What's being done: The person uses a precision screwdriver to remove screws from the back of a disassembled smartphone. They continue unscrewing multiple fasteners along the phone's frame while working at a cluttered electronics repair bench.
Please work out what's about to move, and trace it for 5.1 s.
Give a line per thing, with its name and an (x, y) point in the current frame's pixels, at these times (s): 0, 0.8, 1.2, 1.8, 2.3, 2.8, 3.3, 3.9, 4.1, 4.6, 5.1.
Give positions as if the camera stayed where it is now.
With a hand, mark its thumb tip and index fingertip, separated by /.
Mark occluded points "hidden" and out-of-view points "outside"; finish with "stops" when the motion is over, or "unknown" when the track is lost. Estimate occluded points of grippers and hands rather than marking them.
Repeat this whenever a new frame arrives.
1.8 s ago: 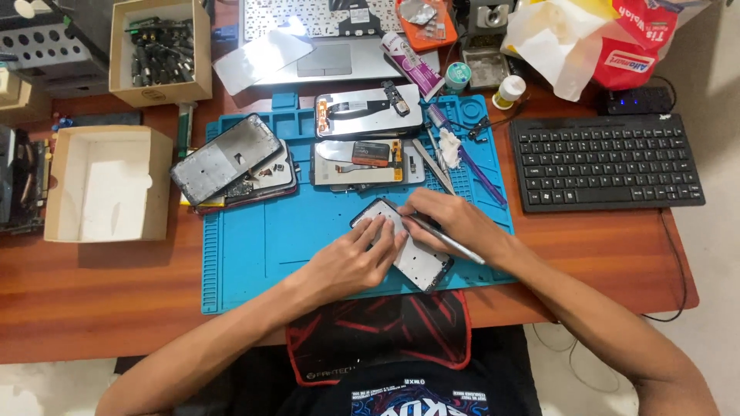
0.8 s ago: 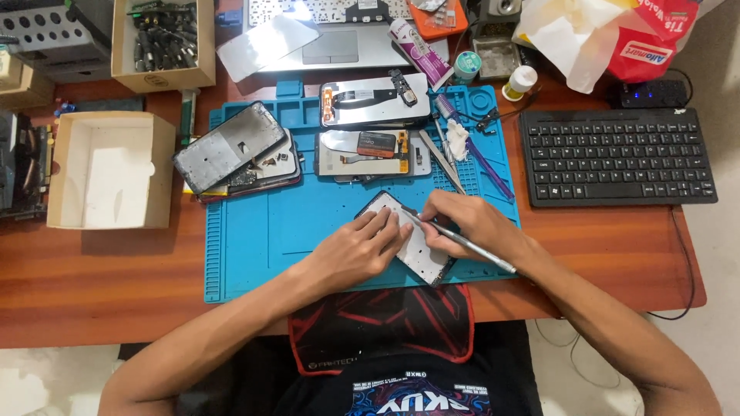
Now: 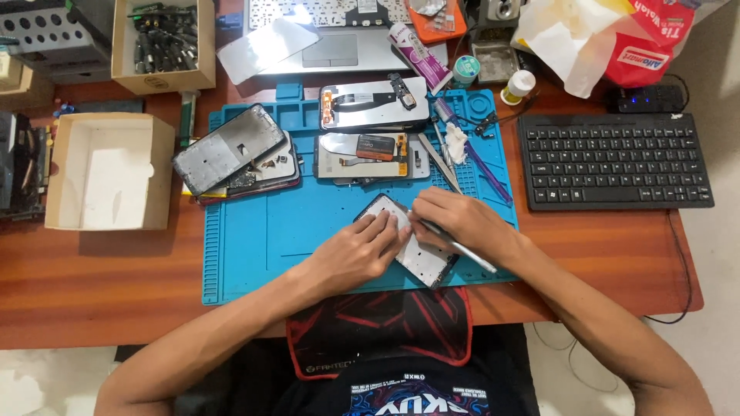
smartphone frame with silver plate: (406, 240) (406, 241) (406, 241) (406, 241) (403, 241) (404, 241) (404, 240) (388, 224) (395, 227) (425, 276) (419, 270)
slim silver precision tool: (456, 245) (456, 240) (451, 239) (453, 239) (480, 254) (475, 248) (472, 251) (487, 233) (478, 229) (480, 219) (470, 220)
left hand: (394, 244)/(405, 233) (394, 246)/(400, 233) (395, 245)/(399, 235) (394, 246)/(400, 235) (393, 246)/(401, 235) (393, 245)/(402, 233) (394, 245)/(403, 233) (380, 235)/(391, 217) (388, 236)/(396, 220) (411, 278)/(428, 271) (409, 273)/(424, 265)
right hand: (412, 223)/(420, 224) (411, 217)/(417, 220) (408, 219)/(412, 220) (410, 220)/(413, 218) (435, 238)/(440, 242) (427, 229)/(433, 230) (424, 234)/(431, 232) (438, 216)/(438, 215) (434, 212)/(431, 208) (425, 225)/(423, 217) (426, 212)/(429, 210)

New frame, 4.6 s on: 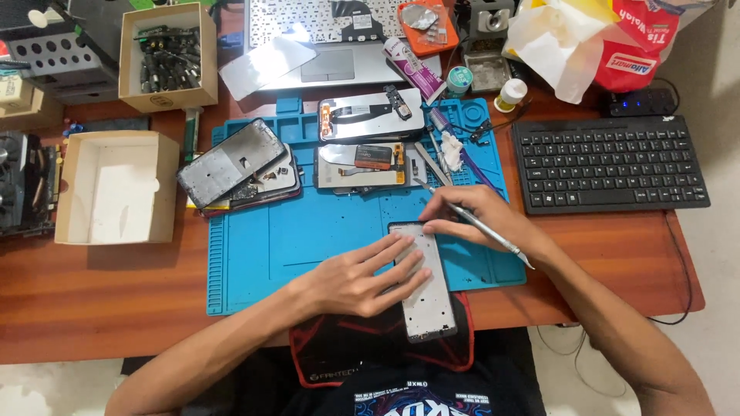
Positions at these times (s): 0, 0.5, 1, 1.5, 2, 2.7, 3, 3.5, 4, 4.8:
smartphone frame with silver plate: (423, 281) (418, 275) (411, 268) (399, 243) (402, 247) (391, 248) (390, 246) (372, 239) stops
slim silver precision tool: (476, 224) (466, 225) (471, 224) (477, 212) (467, 223) (474, 223) (475, 222) (469, 236) (470, 252) (467, 255)
left hand: (410, 283)/(426, 276) (408, 278)/(422, 270) (405, 261)/(419, 260) (384, 231)/(408, 229) (380, 237)/(405, 235) (399, 247)/(400, 212) (410, 271)/(405, 203) (391, 262)/(377, 189) (396, 253)/(369, 200) (394, 253)/(366, 206)
right hand: (423, 231)/(421, 223) (423, 218)/(426, 216) (428, 211)/(433, 213) (436, 196)/(443, 201) (433, 201)/(442, 206) (431, 202)/(444, 203) (442, 194)/(438, 190) (428, 214)/(432, 212) (429, 231)/(435, 232) (423, 228)/(433, 232)

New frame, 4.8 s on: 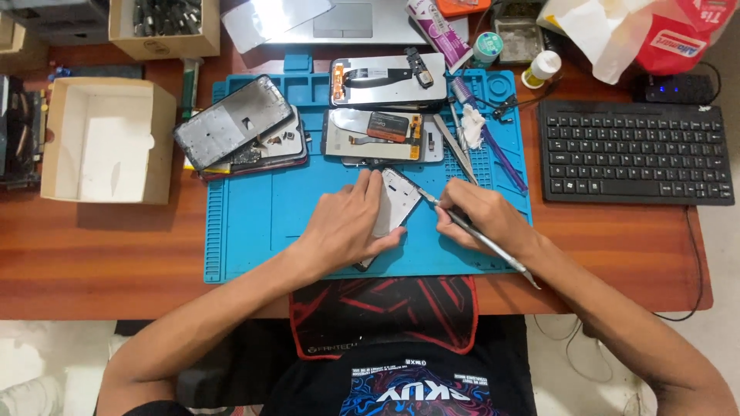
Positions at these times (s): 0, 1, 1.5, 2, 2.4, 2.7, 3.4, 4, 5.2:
slim silver precision tool: (481, 239) (476, 240) (471, 238) (479, 213) (473, 214) (461, 224) (437, 235) (436, 239) (490, 212)
left hand: (403, 232)/(376, 180) (409, 232)/(373, 184) (409, 232)/(373, 188) (408, 234)/(375, 180) (410, 237)/(374, 182) (407, 233)/(378, 178) (404, 226)/(394, 180) (400, 225)/(396, 181) (406, 233)/(383, 175)
right hand: (436, 208)/(447, 213) (431, 210)/(444, 214) (427, 205)/(437, 211) (443, 171)/(436, 176) (434, 181)/(429, 180) (430, 191)/(427, 187) (428, 192)/(434, 192) (428, 194)/(435, 196) (455, 170)/(440, 161)

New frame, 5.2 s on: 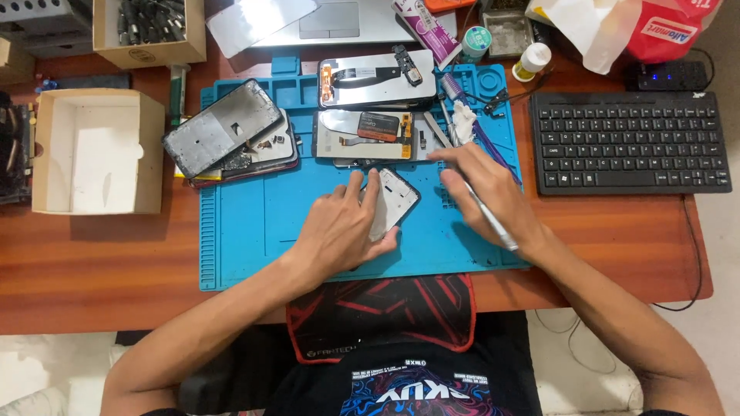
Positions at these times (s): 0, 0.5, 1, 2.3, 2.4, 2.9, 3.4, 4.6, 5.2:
slim silver precision tool: (482, 209) (482, 226) (467, 253) (459, 247) (462, 249) (472, 263) (482, 225) (472, 244) (466, 241)
right hand: (445, 168)/(431, 159) (438, 212)/(438, 200) (436, 229)/(437, 227) (428, 217)/(435, 224) (430, 220)/(438, 228) (437, 233)/(446, 241) (445, 201)/(445, 191) (431, 212)/(436, 212) (425, 207)/(432, 211)

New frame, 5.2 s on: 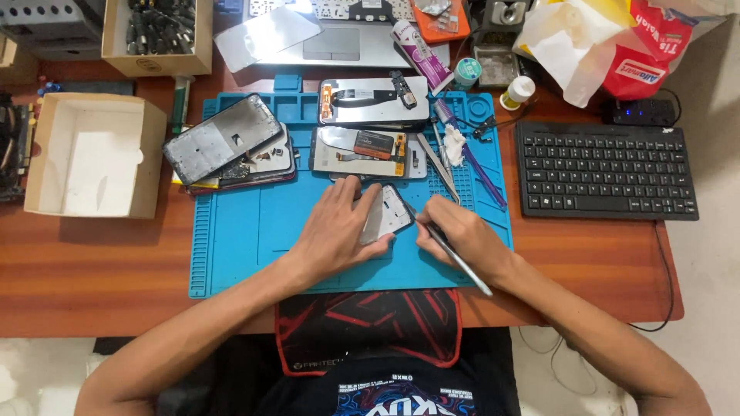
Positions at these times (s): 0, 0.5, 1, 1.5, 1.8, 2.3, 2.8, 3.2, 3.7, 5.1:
slim silver precision tool: (454, 257) (452, 253) (453, 251) (450, 244) (460, 268) (460, 274) (452, 266) (456, 272) (455, 266) (459, 271)
right hand: (416, 224)/(423, 227) (416, 222)/(422, 225) (414, 222)/(422, 224) (412, 215)/(418, 216) (421, 241)/(428, 236) (425, 240)/(430, 242) (420, 232)/(426, 237) (421, 238)/(431, 244) (418, 229)/(426, 237) (423, 235)/(431, 242)

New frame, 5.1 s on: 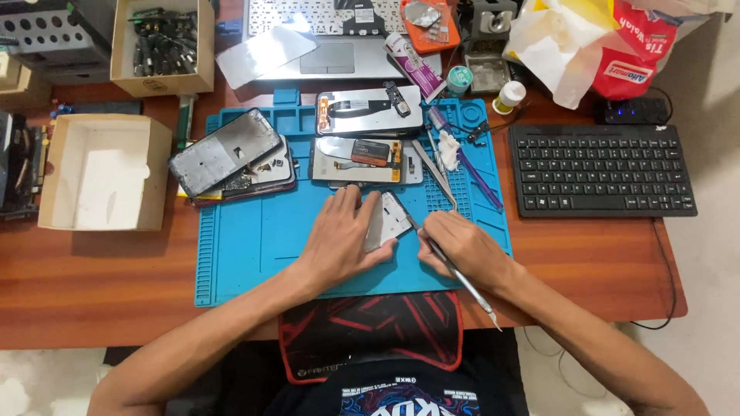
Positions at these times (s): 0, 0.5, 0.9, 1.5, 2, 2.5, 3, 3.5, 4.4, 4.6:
slim silver precision tool: (456, 273) (452, 260) (450, 264) (451, 259) (448, 259) (447, 258) (449, 257) stops
right hand: (419, 238)/(428, 245) (411, 226)/(417, 228) (409, 232)/(412, 226) (416, 228)/(414, 227) (417, 231)/(420, 231) stops

